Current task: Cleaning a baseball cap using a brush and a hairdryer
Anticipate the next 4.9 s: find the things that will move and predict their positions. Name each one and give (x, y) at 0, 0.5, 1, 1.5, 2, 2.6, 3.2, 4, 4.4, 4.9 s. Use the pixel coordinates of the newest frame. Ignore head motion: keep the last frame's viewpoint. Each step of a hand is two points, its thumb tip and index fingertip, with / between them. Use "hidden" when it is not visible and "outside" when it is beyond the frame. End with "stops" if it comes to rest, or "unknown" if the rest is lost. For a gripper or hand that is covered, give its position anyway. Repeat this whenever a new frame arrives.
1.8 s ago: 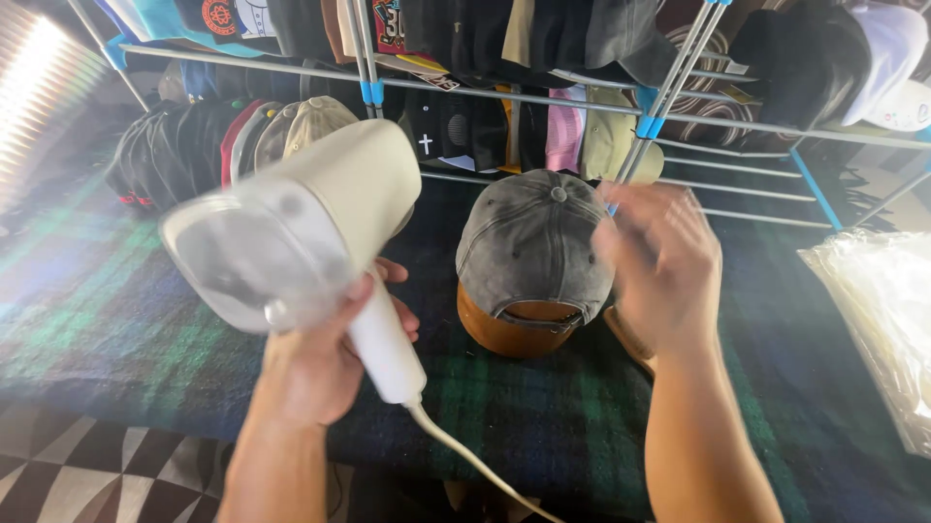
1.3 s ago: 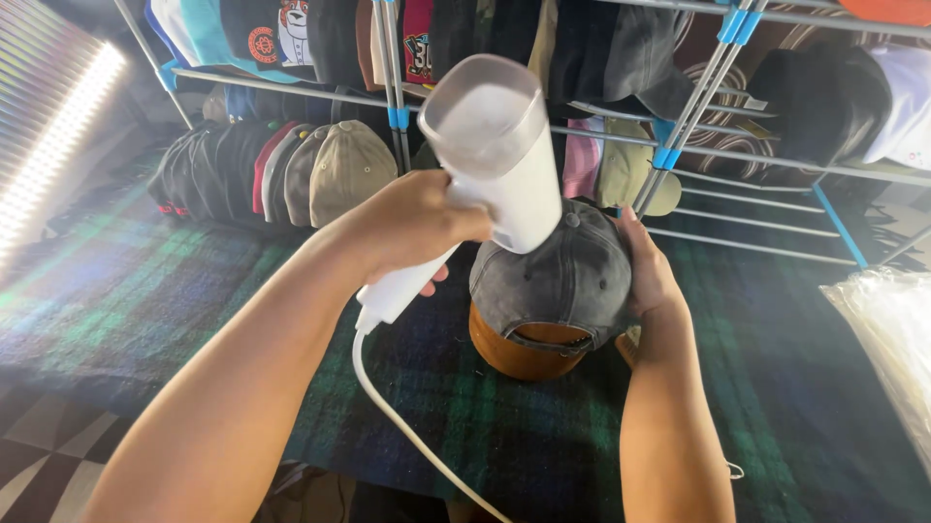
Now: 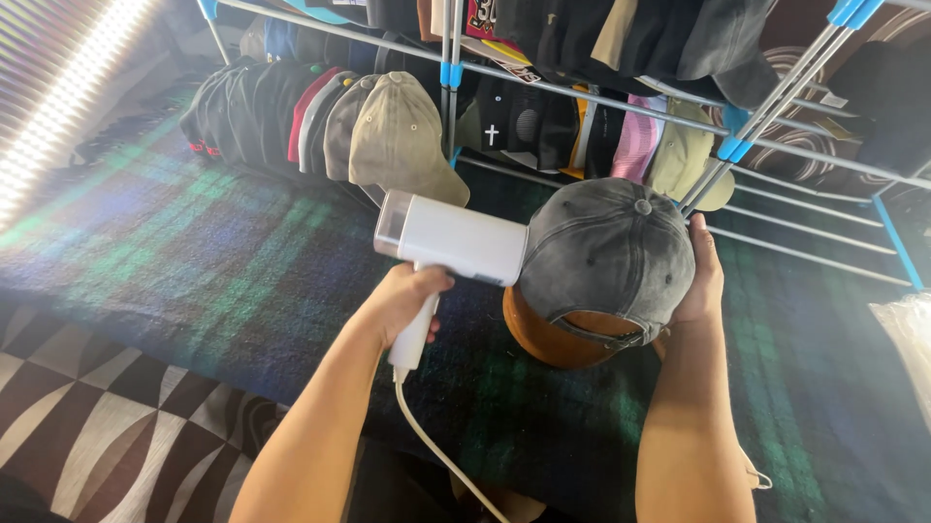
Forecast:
white handheld hairdryer: (444, 250) (463, 225) (436, 290) (631, 166) (567, 331) (458, 327) (483, 336) (535, 149) (532, 120) (440, 248)
left hand: (448, 280)/(440, 284) (476, 278)/(464, 287) (451, 334)/(433, 343) (645, 238)/(576, 197) (551, 377)/(520, 316) (482, 363)/(477, 358) (519, 371)/(511, 376) (554, 208)/(520, 200) (523, 154)/(487, 151) (446, 275)/(433, 283)

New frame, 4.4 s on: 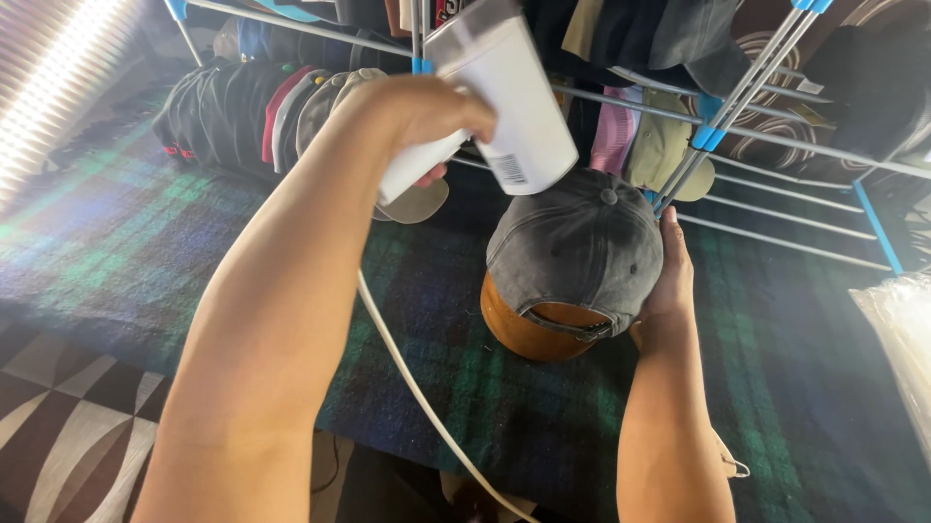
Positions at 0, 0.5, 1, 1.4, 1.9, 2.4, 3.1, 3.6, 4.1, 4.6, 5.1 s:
white handheld hairdryer: (495, 109) (413, 241) (629, 154) (633, 258) (500, 286) outside (773, 378) (797, 386) (783, 313) (908, 282) (793, 153)
left hand: (486, 143)/(453, 143) (420, 269)/(408, 278) (573, 211)/(555, 180) (557, 303)/(535, 239) (507, 361)/(500, 318) (694, 464)/(714, 388) (541, 315)/(493, 239) (542, 313)/(498, 242) (548, 314)/(496, 241) (539, 303)/(495, 227) (537, 298)/(496, 223)
right hand: (665, 204)/(631, 210) (666, 206)/(626, 204) (672, 208)/(638, 206) (675, 213)/(637, 210) (760, 301)/(707, 286) (775, 385)/(746, 371) (670, 404)/(655, 411) (694, 414)/(677, 393) (735, 322)/(694, 347) (775, 346)/(755, 377) (765, 184)/(745, 216)

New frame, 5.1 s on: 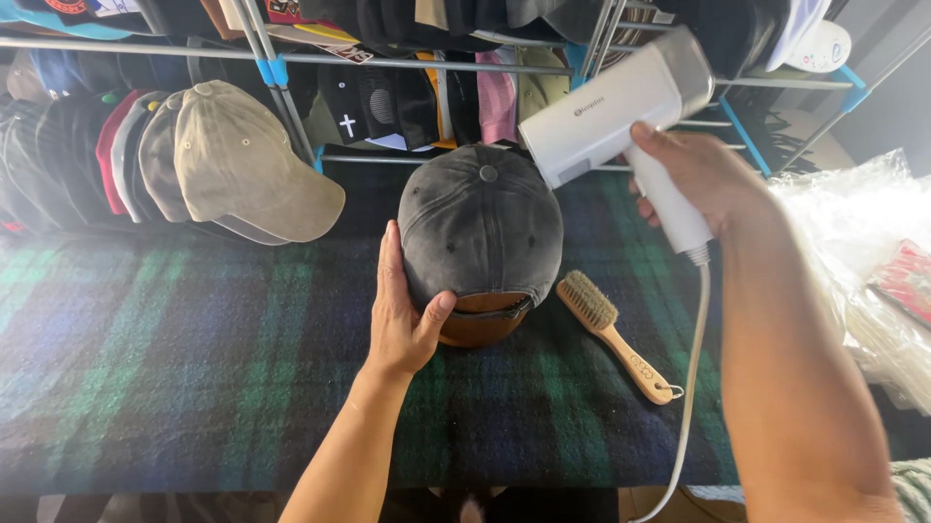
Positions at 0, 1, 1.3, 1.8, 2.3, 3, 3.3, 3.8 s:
white handheld hairdryer: (626, 123) (692, 288) (687, 305) stops
gray baseball cap with white embroidery: (482, 225) (482, 225) (487, 212) (660, 159) (513, 52) (471, 200) (482, 259) (477, 273)
left hand: (449, 298)/(390, 229) (412, 191)/(417, 183) (413, 146)/(407, 136) (616, 48)/outside (409, 27)/outside (414, 270)/(430, 248) (416, 341)/(440, 322) (363, 261)/(370, 223)
right hand: (633, 133)/(625, 165) (702, 273)/(709, 310) (745, 267)/(759, 319) outside (620, 2)/(646, 29) (576, 270)/(570, 252) (560, 337)/(561, 320) (600, 252)/(593, 231)

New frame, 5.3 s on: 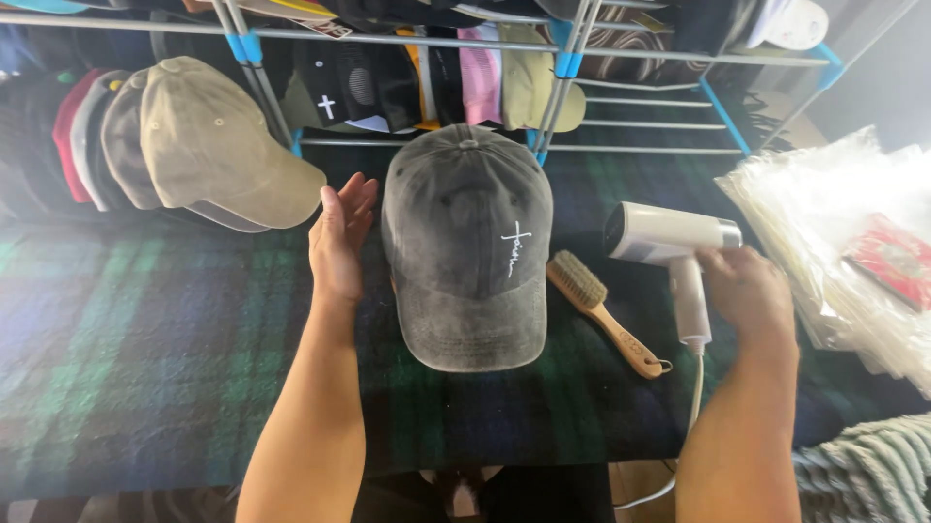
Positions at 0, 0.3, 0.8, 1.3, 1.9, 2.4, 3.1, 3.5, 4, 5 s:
white handheld hairdryer: (676, 244) (676, 243) (714, 214) outside (16, 208) (198, 204) (173, 253) (350, 172) (432, 364) (273, 312)
left hand: (325, 191)/(362, 177) (325, 188)/(339, 171) (449, 367)/(458, 336) (392, 382)/(421, 331) (304, 215)/(286, 198) (302, 232)/(295, 238) (280, 285)/(272, 305) (408, 210)/(368, 190) (359, 332)/(369, 330) (269, 349)/(244, 336)
right hand: (699, 251)/(703, 259) (674, 278)/(683, 276) (704, 309)/(751, 263) (431, 433)/(401, 373) (545, 170)/(537, 153) (547, 162)/(522, 164) (547, 158)/(530, 146) (504, 140)/(489, 126) (510, 142)/(490, 133) (506, 145)/(487, 135)

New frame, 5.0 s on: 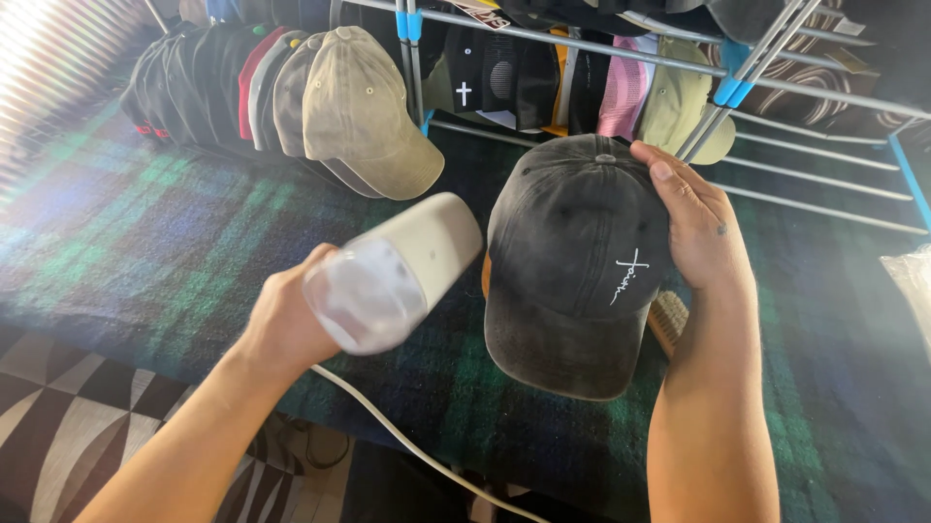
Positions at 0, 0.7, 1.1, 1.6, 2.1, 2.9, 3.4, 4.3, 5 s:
white handheld hairdryer: (390, 276) (599, 110) (686, 270) (494, 356) (420, 289) (631, 110) (550, 327) (424, 259) (777, 363)
left hand: (367, 308)/(350, 289) (561, 186)/(526, 167) (567, 316)/(539, 252) (437, 307)/(434, 308) (393, 270)/(393, 255) (557, 191)/(522, 156) (478, 325)/(487, 278) (401, 273)/(371, 225) (702, 437)/(665, 325)
right hand: (656, 166)/(634, 152) (659, 162)/(636, 147) (631, 221)/(671, 130) (658, 161)/(637, 150) (654, 163)/(630, 149) (664, 162)/(632, 141) (660, 164)/(635, 151) (661, 164)/(635, 151) (659, 470)/(646, 415)

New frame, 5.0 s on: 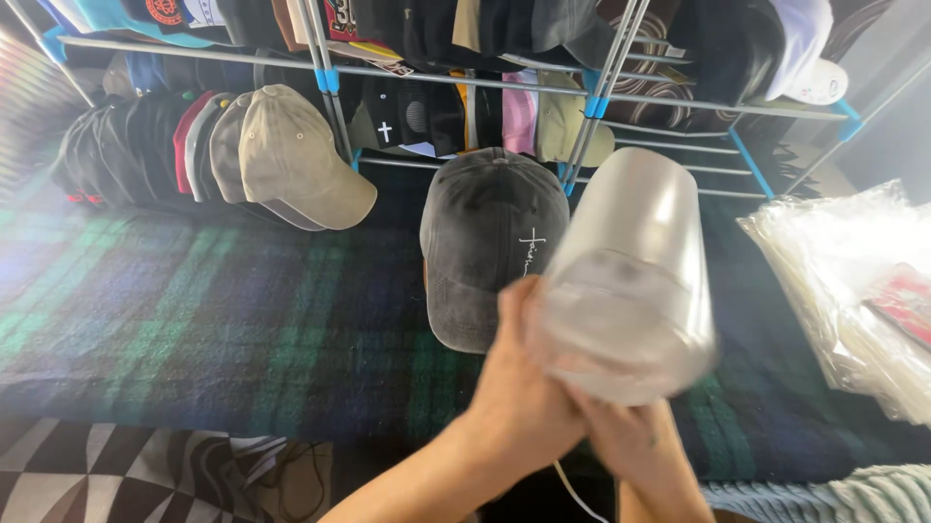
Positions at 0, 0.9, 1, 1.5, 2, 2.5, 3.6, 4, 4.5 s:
white handheld hairdryer: (626, 276) (626, 186) (633, 213) (650, 335) (654, 297) (630, 266) (677, 248) (603, 332) (653, 277)
left hand: (590, 341)/(550, 265) (458, 328)/(459, 318) (460, 329)/(461, 319) (457, 332)/(456, 329) (454, 332)/(457, 332) (459, 338)/(459, 342) stops
right hand: (565, 371)/(555, 340) (614, 244)/(623, 225) (613, 272)/(621, 259) (616, 372)/(634, 335) (635, 326)/(626, 328) (615, 316)/(647, 273) (675, 267)/(672, 274) (577, 362)/(560, 371) (641, 300)/(631, 297)

